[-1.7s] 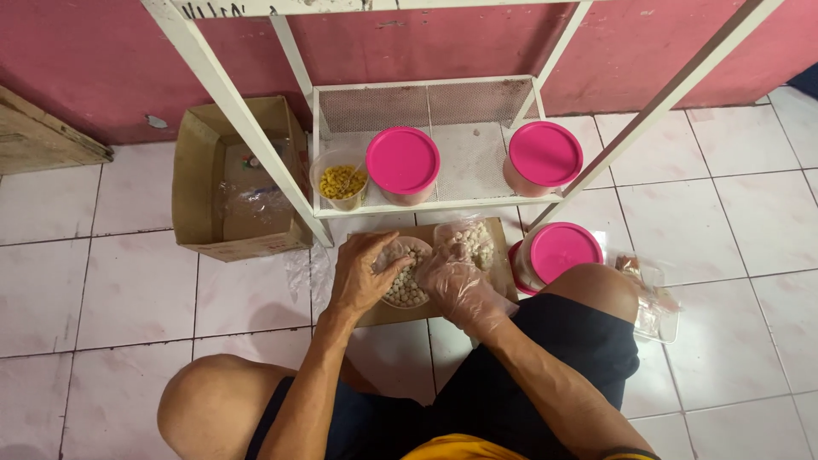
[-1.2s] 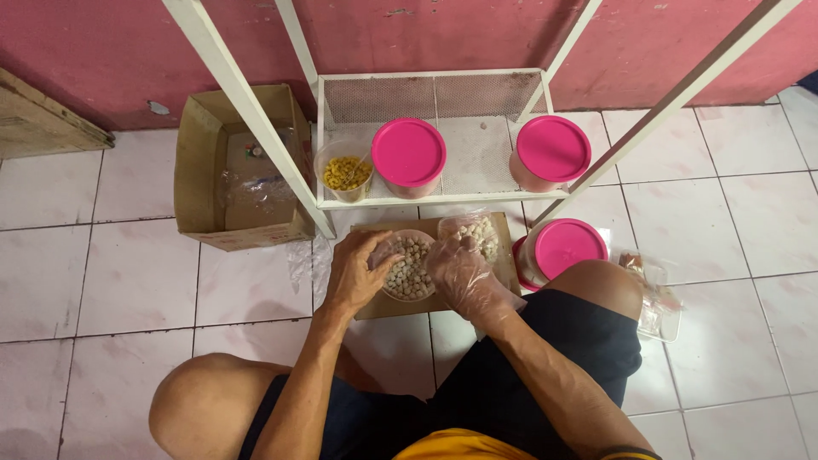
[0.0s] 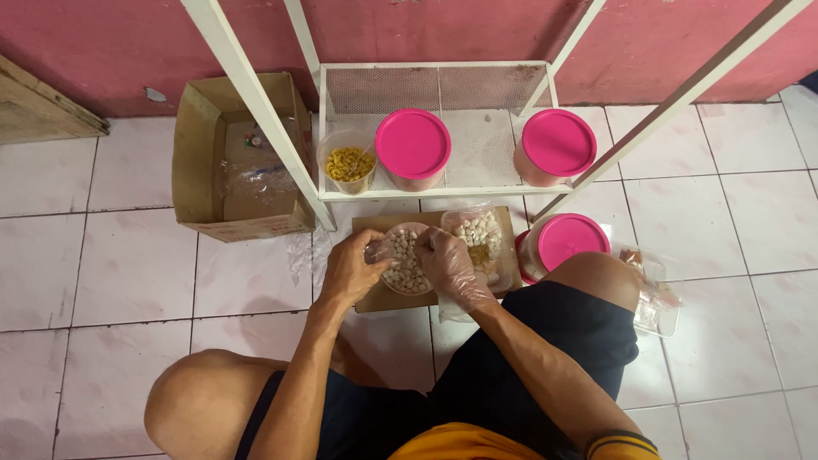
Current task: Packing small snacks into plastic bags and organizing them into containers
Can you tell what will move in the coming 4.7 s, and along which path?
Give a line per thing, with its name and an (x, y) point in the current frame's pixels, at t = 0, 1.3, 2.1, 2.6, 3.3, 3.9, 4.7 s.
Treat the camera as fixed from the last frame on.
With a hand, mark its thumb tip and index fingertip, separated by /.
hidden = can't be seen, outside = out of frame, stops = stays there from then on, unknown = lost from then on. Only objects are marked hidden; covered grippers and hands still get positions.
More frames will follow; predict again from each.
small clear plastic snack bag: (378, 252) (375, 247) (392, 250) (395, 247) (397, 250) (387, 254) (403, 250)
left hand: (392, 263)/(387, 239) (388, 259)/(378, 233) (406, 258)/(401, 240) (404, 258)/(405, 234) (410, 254)/(405, 246) (380, 233)/(382, 224) (396, 232)/(394, 215)
right hand: (418, 247)/(416, 247) (432, 241)/(429, 235) (431, 231)/(434, 226) (439, 231)/(440, 226) (443, 229)/(446, 225) (444, 231)/(448, 226) (416, 248)/(411, 247)

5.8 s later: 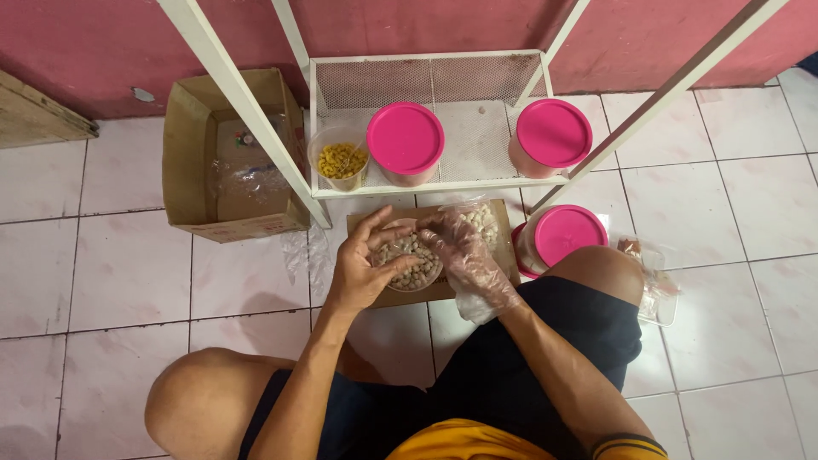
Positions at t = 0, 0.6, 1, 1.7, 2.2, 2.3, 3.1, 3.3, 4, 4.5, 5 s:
small clear plastic snack bag: (394, 247) (393, 261) (387, 259) (378, 257) (376, 254) (376, 254) (378, 255) (378, 253) (378, 252) (376, 253) (371, 249)
left hand: (420, 265)/(391, 205) (400, 267)/(401, 217) (400, 266)/(399, 238) (388, 267)/(382, 239) (383, 269)/(378, 242) (383, 272)/(379, 244) (388, 269)/(382, 241) (388, 268)/(378, 240) (388, 268)/(381, 242) (386, 266)/(380, 236) (381, 262)/(374, 235)
right hand: (415, 227)/(425, 216) (389, 271)/(387, 268) (383, 263)/(385, 257) (438, 225)/(444, 219) (435, 234)/(437, 228) (435, 234)/(436, 229) (430, 227)/(426, 226) (423, 231)/(423, 231) (440, 233)/(435, 233) (426, 243)/(424, 239) (431, 238)/(429, 237)

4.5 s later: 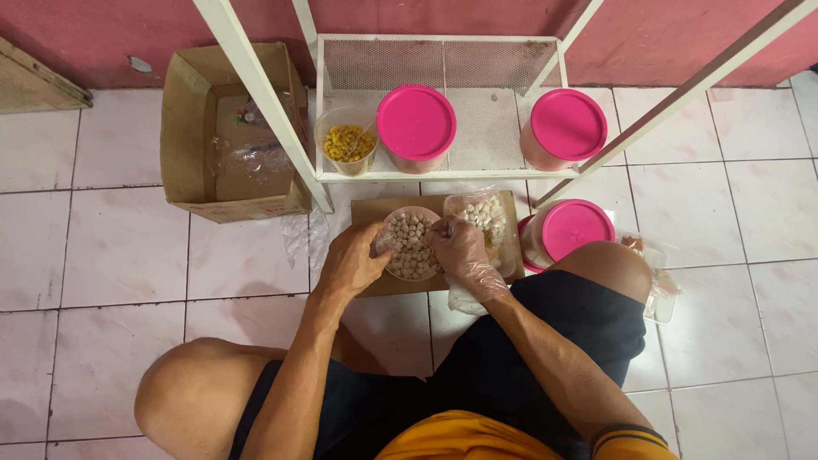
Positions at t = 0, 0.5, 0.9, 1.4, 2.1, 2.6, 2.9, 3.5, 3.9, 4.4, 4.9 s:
small clear plastic snack bag: (382, 240) (377, 236) (379, 235) (390, 239) (381, 235) (383, 234) (383, 235) (378, 233) (381, 234) (399, 237) (402, 239)
left hand: (392, 254)/(387, 224) (387, 251)/(381, 222) (393, 252)/(387, 221) (407, 254)/(400, 223) (404, 247)/(390, 217) (405, 249)/(391, 219) (404, 250)/(392, 219) (402, 244)/(386, 215) (405, 250)/(389, 219) (414, 252)/(404, 222) (415, 251)/(405, 222)
right hand: (432, 233)/(431, 229) (438, 228)/(436, 227) (445, 208)/(449, 206) (432, 223)/(430, 221) (434, 231)/(434, 232) (435, 233)/(434, 231) (432, 235)/(430, 232) (436, 237)/(434, 232) (459, 211)/(459, 212) (453, 208)/(453, 206) (438, 213)/(443, 211)

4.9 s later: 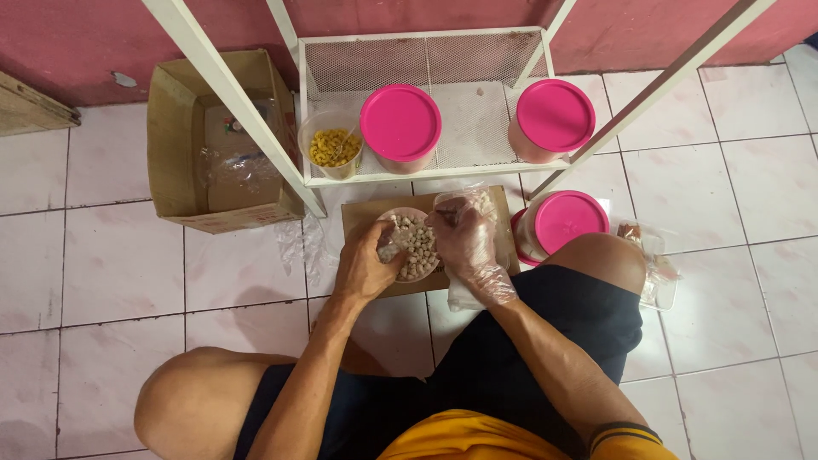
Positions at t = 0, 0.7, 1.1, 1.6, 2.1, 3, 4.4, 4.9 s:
small clear plastic snack bag: (392, 241) (401, 243) (398, 235) (401, 242) (399, 242) (379, 238) (375, 239) (369, 238)
left hand: (406, 253)/(394, 225) (425, 239)/(413, 213) (406, 242)/(398, 224) (413, 252)/(405, 234) (409, 250)/(404, 236) (410, 252)/(393, 207) (400, 247)/(389, 214) (391, 237)/(383, 213)
right hand: (429, 213)/(434, 210) (413, 231)/(413, 224) (419, 226)/(422, 225) (425, 227)/(429, 222) (425, 227)/(426, 223) (425, 218)/(427, 218) (424, 236)/(421, 231) (421, 240)/(418, 234)

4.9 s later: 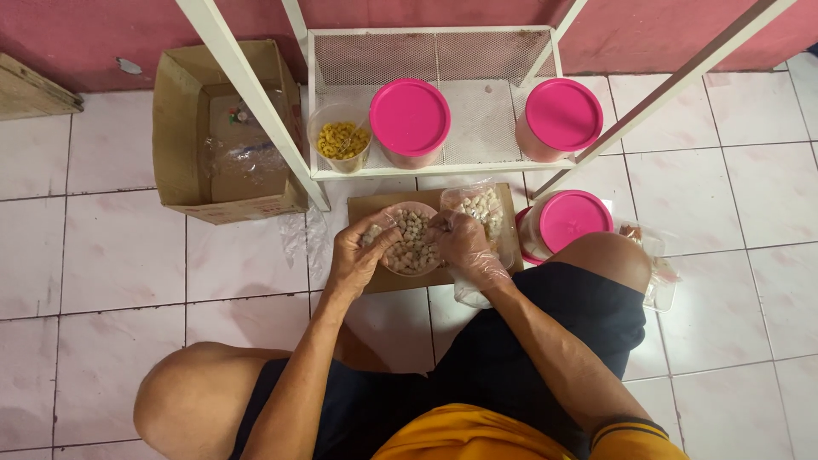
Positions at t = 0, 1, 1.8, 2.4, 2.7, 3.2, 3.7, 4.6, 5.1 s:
small clear plastic snack bag: (378, 231) (389, 235) (393, 228) (392, 227) (395, 232) (379, 229) (409, 229) stops
left hand: (400, 231)/(392, 207) (413, 242)/(404, 216) (410, 238)/(394, 204) (409, 237)/(396, 206) (410, 237)/(402, 208) (370, 212)/(363, 193) (392, 222)/(388, 200) (407, 235)/(400, 217) (404, 230)/(402, 219)
right hand: (428, 235)/(424, 229) (452, 199)/(453, 190) (452, 208)/(451, 200) (426, 217)/(420, 204) (412, 235)/(413, 222) (459, 215)/(462, 218) (435, 224)/(435, 217) (408, 244)/(411, 240) (417, 230)/(422, 221)

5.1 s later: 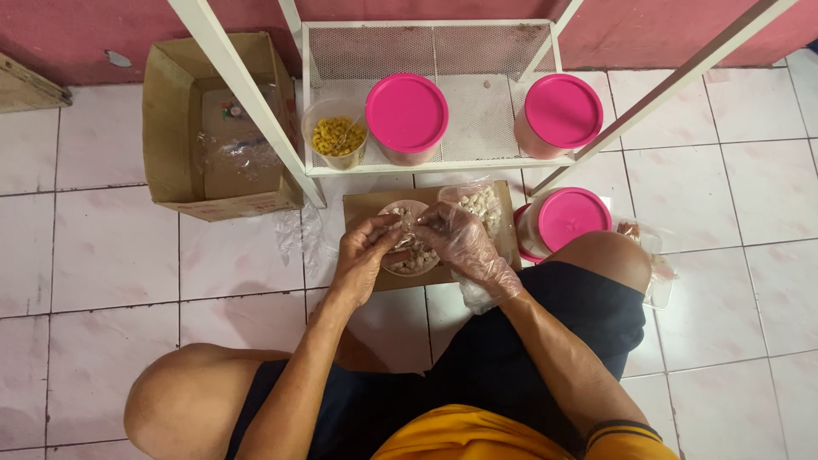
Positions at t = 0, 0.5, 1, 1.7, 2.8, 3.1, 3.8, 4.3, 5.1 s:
right hand: (414, 229)/(419, 220) (417, 225)/(419, 218) (417, 226)/(418, 218) (415, 226)/(412, 222) (416, 237)/(412, 239) (410, 244)/(407, 241) (416, 232)/(412, 227) (414, 243)/(412, 242) (406, 241)/(407, 236)

